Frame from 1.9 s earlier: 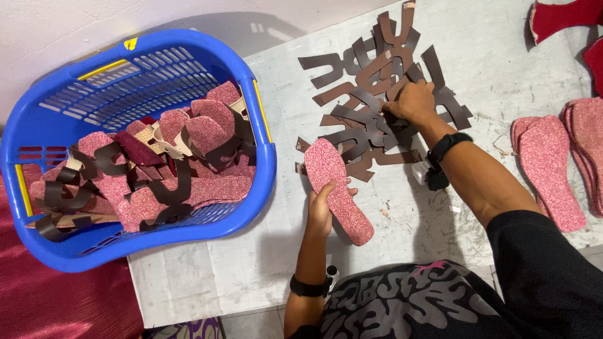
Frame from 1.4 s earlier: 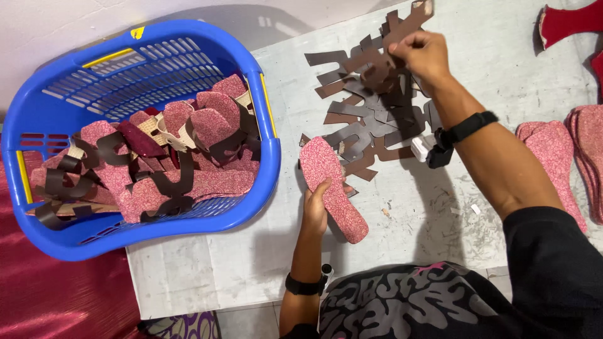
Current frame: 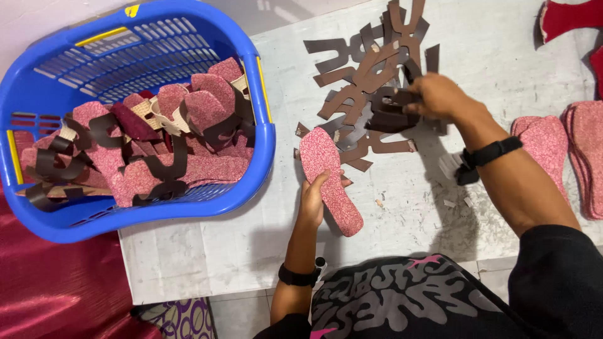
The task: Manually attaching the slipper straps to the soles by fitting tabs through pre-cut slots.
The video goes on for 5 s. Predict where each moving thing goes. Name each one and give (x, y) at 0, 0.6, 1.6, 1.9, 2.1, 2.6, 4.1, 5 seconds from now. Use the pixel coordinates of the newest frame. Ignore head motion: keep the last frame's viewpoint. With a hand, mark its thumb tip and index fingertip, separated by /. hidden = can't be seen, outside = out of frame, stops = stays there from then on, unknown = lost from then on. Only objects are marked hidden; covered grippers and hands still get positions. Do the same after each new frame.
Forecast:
pink speckled insole: (330, 182) (331, 183) (337, 180) (333, 182) (324, 185) (308, 197) (316, 211) (337, 213)
dark brown H-shaped strap: (375, 142) (375, 142) (375, 142) (375, 142) (375, 142) (360, 154) (389, 174) (393, 227)
bunch of dark brown straps: (396, 105) (365, 89) (335, 70) stops
left hand: (326, 172)/(335, 165) (327, 174)/(335, 166) (335, 173)/(343, 166) (331, 174)/(338, 167) (321, 177)/(327, 168) (303, 189)/(311, 179) (313, 204)/(321, 193) (335, 207)/(343, 196)
right hand: (409, 112)/(409, 99) (376, 78)/(372, 71) (450, 110)/(443, 95) (449, 105)/(444, 96) (415, 124)/(406, 112) (368, 149)/(365, 131) (400, 164)/(396, 157) (404, 177)/(407, 170)

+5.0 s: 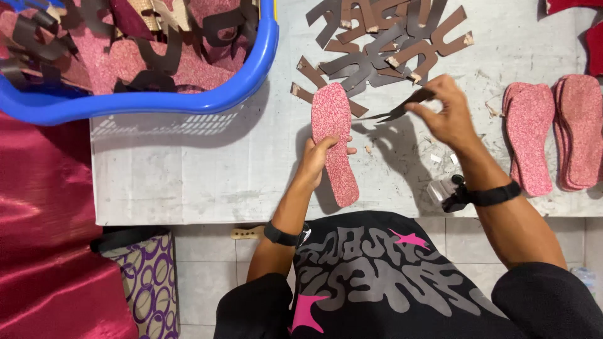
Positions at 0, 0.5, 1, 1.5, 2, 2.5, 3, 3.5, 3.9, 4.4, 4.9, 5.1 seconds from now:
pink speckled insole: (334, 144) (371, 139) (462, 157) (497, 169) (525, 182) (539, 193) (556, 189) (522, 186) (464, 175) (406, 170) (391, 159) (403, 153)
dark brown H-shaped strap: (403, 106) (517, 113) (488, 118) (559, 142) (602, 154) outside outside (574, 163) (496, 154) (427, 147) (414, 138) (427, 138)
left hand: (334, 135)/(343, 129) (376, 137)/(377, 121) (471, 149)/(471, 134) (501, 140)/(509, 142) (540, 155)/(540, 160) (544, 161)/(544, 158) (512, 152)/(495, 134) (502, 149)/(501, 128) (449, 150)/(443, 135) (397, 146)/(388, 131) (385, 138)/(382, 124) (396, 131)/(393, 121)
right hand: (408, 108)/(412, 102) (568, 87)/(558, 85) (534, 106)/(520, 112) (578, 136)/(595, 106) (572, 155)/(593, 143) (588, 154)/(602, 147) (586, 155)/outside (536, 153)/(554, 125) (476, 147)/(482, 127) (418, 140)/(427, 131) (443, 103)/(452, 94) (470, 106)/(476, 98)

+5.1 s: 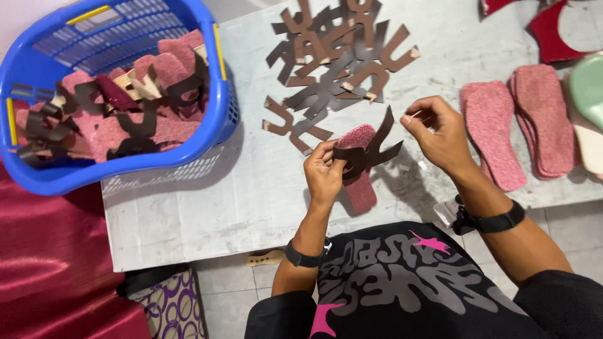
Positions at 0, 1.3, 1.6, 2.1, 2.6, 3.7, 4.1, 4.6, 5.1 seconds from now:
pink speckled insole: (357, 170) (475, 165) (472, 163) (478, 166) (477, 168) (444, 176) (445, 174) (451, 174) (450, 169)
dark brown H-shaped strap: (367, 155) (476, 155) (475, 156) (481, 167) (479, 169) (445, 155) (448, 152) (454, 150) (452, 138)
left hand: (347, 151)/(342, 142) (442, 169)/(464, 162) (448, 164)/(464, 158) (442, 172)/(471, 165) (446, 173)/(470, 169) (426, 149)/(423, 135) (430, 151)/(435, 144) (430, 153)/(437, 146) (423, 144)/(430, 140)
right hand: (404, 120)/(410, 112) (504, 153)/(496, 149) (497, 151)/(492, 152) (503, 167)/(484, 157) (494, 165)/(481, 158) (463, 153)/(451, 145) (463, 147)/(451, 141) (472, 145)/(455, 138) (467, 139)/(457, 133)

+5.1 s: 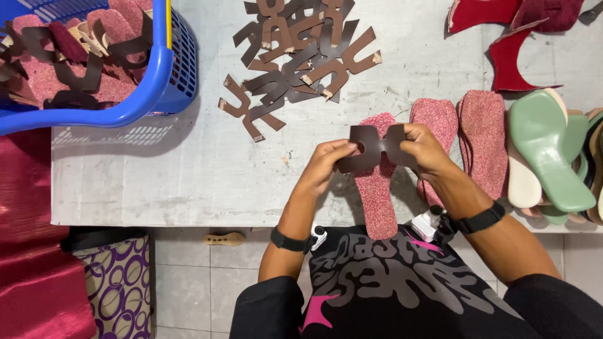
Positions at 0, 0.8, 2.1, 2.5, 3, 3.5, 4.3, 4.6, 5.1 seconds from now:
pink speckled insole: (376, 177) (374, 172) (349, 171) (302, 174) (258, 179) (244, 196) (254, 211) (252, 195) (240, 177)
dark brown H-shaped strap: (382, 147) (383, 143) (352, 149) (307, 148) (260, 155) (238, 179) (243, 194) (235, 176) (223, 160)
left hand: (351, 148)/(360, 145) (347, 164)/(347, 137) (336, 162)/(339, 156) (284, 172)/(282, 151) (224, 162)/(245, 161) (212, 155)/(224, 169) (238, 185)/(237, 188) (225, 171)/(230, 174) (222, 156)/(229, 157)
right hand: (398, 150)/(388, 142) (399, 146)/(391, 137) (368, 150)/(360, 142) (326, 150)/(318, 143) (270, 151)/(263, 145) (251, 170)/(241, 166) (254, 185)/(253, 171) (261, 172)/(263, 160) (241, 162)/(239, 149)

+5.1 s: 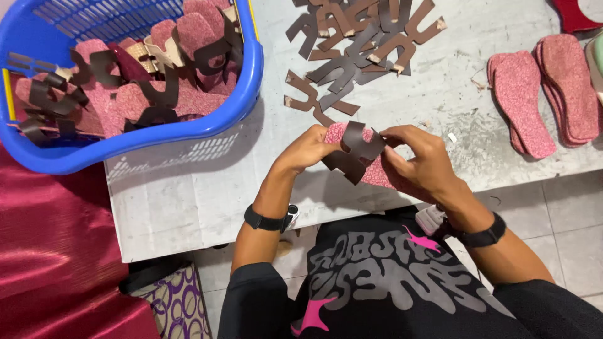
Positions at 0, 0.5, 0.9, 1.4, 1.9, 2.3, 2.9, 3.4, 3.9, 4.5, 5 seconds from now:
pink speckled insole: (380, 167) (385, 157) (392, 156) (438, 150) (488, 146) (522, 142) (526, 147) (532, 149) (533, 151) (524, 161) (511, 163)
dark brown H-shaped strap: (354, 153) (361, 147) (372, 147) (420, 141) (467, 141) (503, 139) (502, 144) (510, 147) (513, 148) (505, 161) (491, 162)
left hand: (345, 150)/(350, 151) (351, 145)/(355, 146) (363, 142)/(366, 143) (412, 139)/(417, 132) (457, 138)/(458, 129) (499, 136)/(499, 126) (497, 144)/(503, 121) (503, 147)/(507, 125) (508, 143)/(504, 138) (495, 155)/(494, 148) (481, 161)/(485, 150)
right hand: (387, 149)/(385, 134) (389, 142)/(384, 129) (391, 140)/(385, 132) (436, 134)/(429, 131) (481, 132)/(483, 136) (516, 131)/(519, 134) (514, 135)/(507, 134) (524, 136)/(514, 135) (524, 137)/(514, 135) (517, 148)/(518, 152) (504, 152)/(503, 154)

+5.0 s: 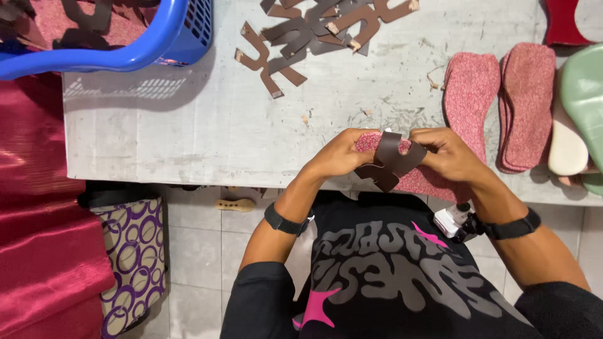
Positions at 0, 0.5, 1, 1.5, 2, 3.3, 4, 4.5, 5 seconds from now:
pink speckled insole: (409, 168) (413, 165) (417, 164) (412, 159) (410, 166) (275, 140) (190, 129) (6, 44) (57, 28)
dark brown H-shaped strap: (391, 162) (392, 156) (395, 156) (390, 152) (386, 156) (260, 133) (178, 121) outside (36, 26)
left hand: (379, 158)/(388, 148) (382, 151)/(391, 138) (380, 149)/(389, 139) (380, 148)/(388, 137) (376, 149)/(385, 138) (245, 129)/(250, 114) (154, 121)/(161, 106) outside (12, 18)/outside
right hand: (407, 154)/(409, 157) (405, 142)/(402, 151) (411, 151)/(423, 104) (417, 140)/(419, 129) (413, 148)/(409, 138) (277, 129)/(273, 124) (197, 116)/(196, 116) (6, 38)/outside outside

